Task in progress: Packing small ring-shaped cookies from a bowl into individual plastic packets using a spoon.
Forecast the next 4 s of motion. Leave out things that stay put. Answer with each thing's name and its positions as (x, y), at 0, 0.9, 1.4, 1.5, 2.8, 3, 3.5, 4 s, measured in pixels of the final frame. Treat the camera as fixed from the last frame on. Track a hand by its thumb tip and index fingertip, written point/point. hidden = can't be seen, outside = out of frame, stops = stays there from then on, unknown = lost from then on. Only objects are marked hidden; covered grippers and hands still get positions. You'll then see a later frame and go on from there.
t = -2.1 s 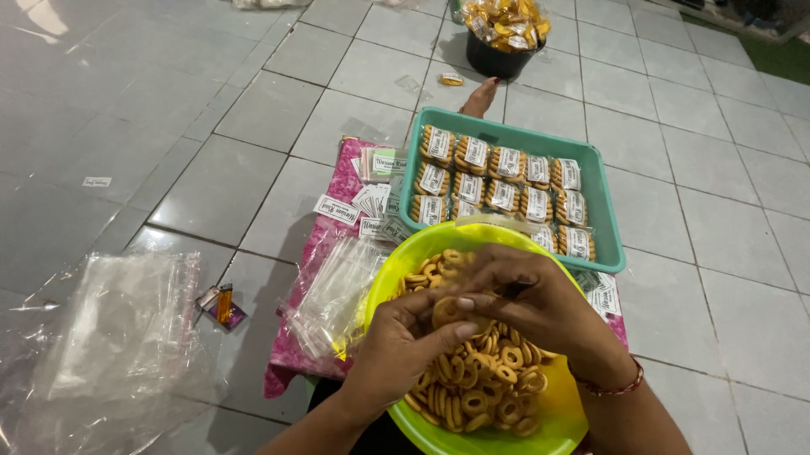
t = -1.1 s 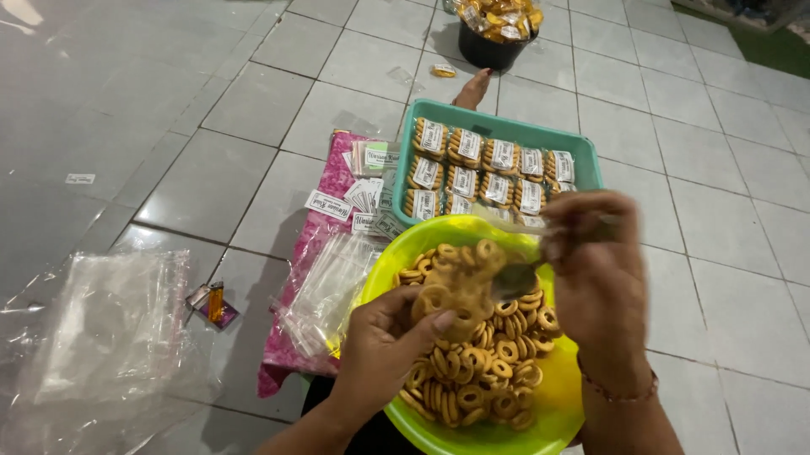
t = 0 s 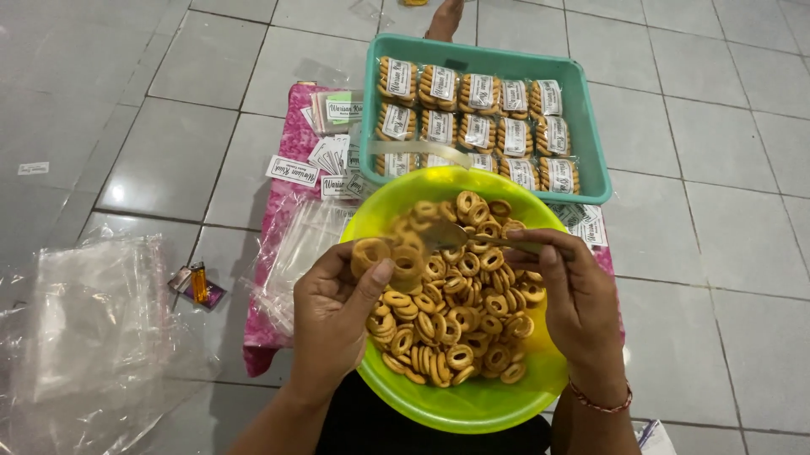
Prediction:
clear plastic packet of ring cookies: (399, 240) (405, 240) (430, 252) (433, 256) (445, 259) (434, 249) (462, 260) (450, 271)
metal spoon: (487, 241) (502, 254) (643, 226) (659, 226) (602, 265) (616, 279) (525, 286) (526, 288)
left hand: (383, 273)/(381, 252) (390, 273)/(388, 250) (412, 291)/(414, 264) (417, 293)/(419, 267) (423, 301)/(423, 269) (423, 299)/(417, 271) (436, 311)/(432, 284) (438, 313)/(437, 277)
right hand: (545, 253)/(528, 235) (567, 244)/(545, 235) outside/(781, 245) outside/(803, 243) outside/(751, 304) (701, 313)/(712, 254) (471, 292)/(469, 283) (478, 283)/(458, 277)

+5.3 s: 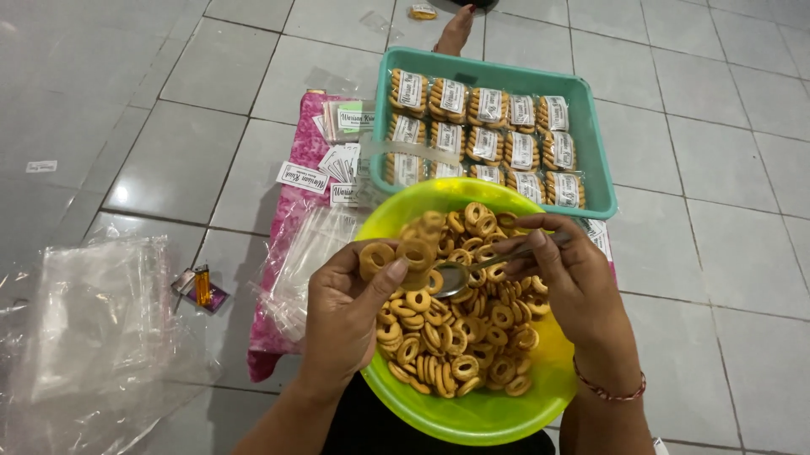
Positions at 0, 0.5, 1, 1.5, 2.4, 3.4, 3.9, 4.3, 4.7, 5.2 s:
clear plastic packet of ring cookies: (402, 246) (399, 241) (424, 248) (448, 265) (436, 254) (435, 262) (446, 261) (440, 274) (437, 277) (428, 272)
metal spoon: (491, 262) (510, 270) (586, 261) (634, 221) (647, 259) (503, 270) (504, 271) (505, 277) (501, 270) (496, 276)
ring-shaped cookie: hidden (436, 299) (478, 264) (508, 206) hidden hidden hidden hidden hidden hidden
left hand: (400, 271)/(398, 249) (400, 269)/(401, 241) (422, 285)/(421, 259) (439, 308)/(443, 286) (436, 307)/(438, 266) (441, 314)/(443, 284) (447, 320)/(449, 304) (451, 328)/(453, 308) (432, 304)/(447, 273) (416, 282)/(436, 278)
right hand: (537, 236)/(522, 224) (572, 230)/(553, 217) (715, 227)/(693, 215) (782, 206)/(765, 182) (801, 322)/(786, 306) (457, 281)/(447, 276) (458, 291)/(456, 285) (448, 299)/(444, 296) (445, 286)/(440, 286) (488, 230)/(477, 220)

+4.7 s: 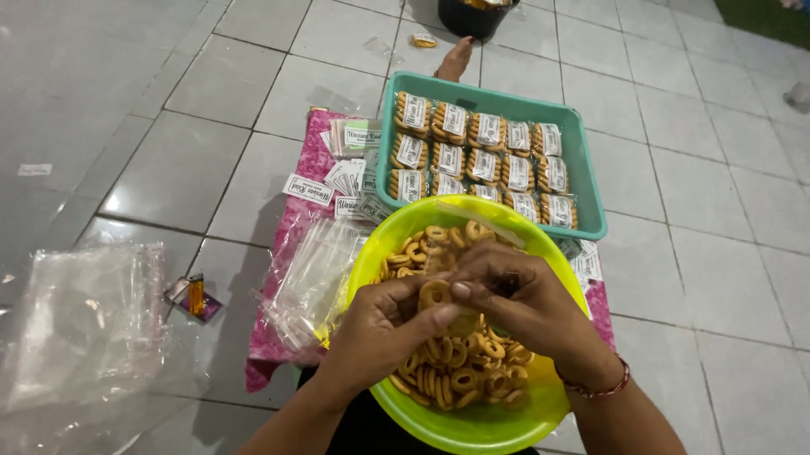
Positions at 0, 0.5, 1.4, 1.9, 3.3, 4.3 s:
clear plastic packet of ring cookies: (447, 286) (438, 281) (413, 267) (417, 270) (418, 272) (463, 290)
metal spoon: (509, 281) (502, 288) (485, 269) (488, 267) (485, 297) (623, 281)
ring-shaped cookie: hidden hidden hidden hidden (434, 336) (533, 301)
left hand: (442, 312)/(456, 284) (427, 290)/(445, 287) (394, 271)/(410, 263) (396, 277)/(413, 273) (403, 278)/(420, 261) (451, 321)/(464, 297)
right hand: (455, 294)/(450, 294) (496, 243)/(485, 234) (529, 236)/(506, 233) (517, 234)/(498, 235) (533, 241)/(514, 250) (736, 231)/(710, 227)

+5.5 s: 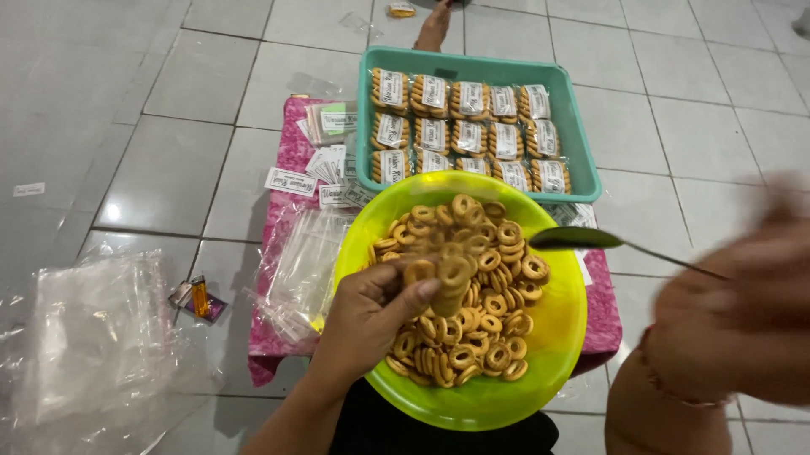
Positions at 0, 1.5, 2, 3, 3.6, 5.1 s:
clear plastic packet of ring cookies: (443, 265) (419, 265) (420, 261) (391, 240) (393, 244) (437, 270)
metal spoon: hidden (485, 285) (489, 284) (469, 258) (486, 261) (555, 172)
ring-shaped cookie: hidden hidden hidden hidden (452, 286) (466, 188)
left hand: (432, 292)/(442, 272) (397, 258)/(422, 242) (421, 283)/(425, 255) (386, 259)/(392, 235) (388, 259)/(394, 238) (430, 302)/(439, 267)

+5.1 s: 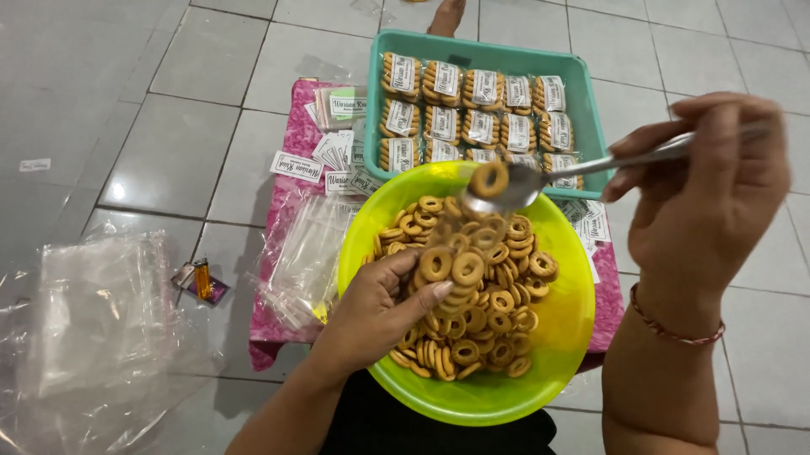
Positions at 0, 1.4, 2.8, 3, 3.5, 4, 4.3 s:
clear plastic packet of ring cookies: (453, 263) (503, 95) (515, 96) (503, 88) stops
metal spoon: (589, 167) (492, 349) stops
left hand: (444, 296)/(455, 260) (500, 123)/(506, 103) (519, 66)/(513, 72) (496, 67)/(493, 70) (485, 70)/(492, 70) (483, 69)/(490, 62) (486, 66)/(492, 57)
right hand: (727, 105)/(699, 109) (544, 61)/(505, 52) (524, 86)/(527, 46) (501, 126)/(513, 68) (499, 111)/(507, 61) (504, 100)/(507, 72) (527, 77)/(520, 71)

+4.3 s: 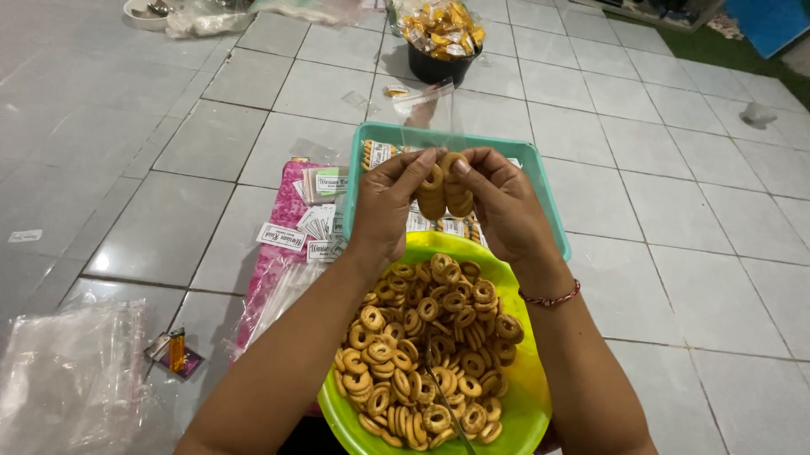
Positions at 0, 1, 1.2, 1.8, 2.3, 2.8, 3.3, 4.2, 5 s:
clear plastic packet of ring cookies: (442, 173) (454, 170) (456, 176) (451, 177) (458, 173) (455, 174) (454, 176) (465, 184) (463, 182)
left hand: (430, 156)/(437, 149) (451, 170)/(447, 168) (459, 180)/(449, 172) (434, 162)/(447, 162) (458, 175)/(453, 159) (451, 172)/(449, 165) (449, 171)/(455, 164) (458, 174)/(472, 165) (454, 174)/(466, 164)
right hand: (463, 165)/(458, 160) (470, 164)/(466, 144) (474, 163)/(470, 146) (451, 184)/(459, 155) (456, 174)/(466, 152) (481, 154)/(471, 141) (482, 152)/(477, 148) (592, 287)/(594, 278) (556, 309)/(555, 305)

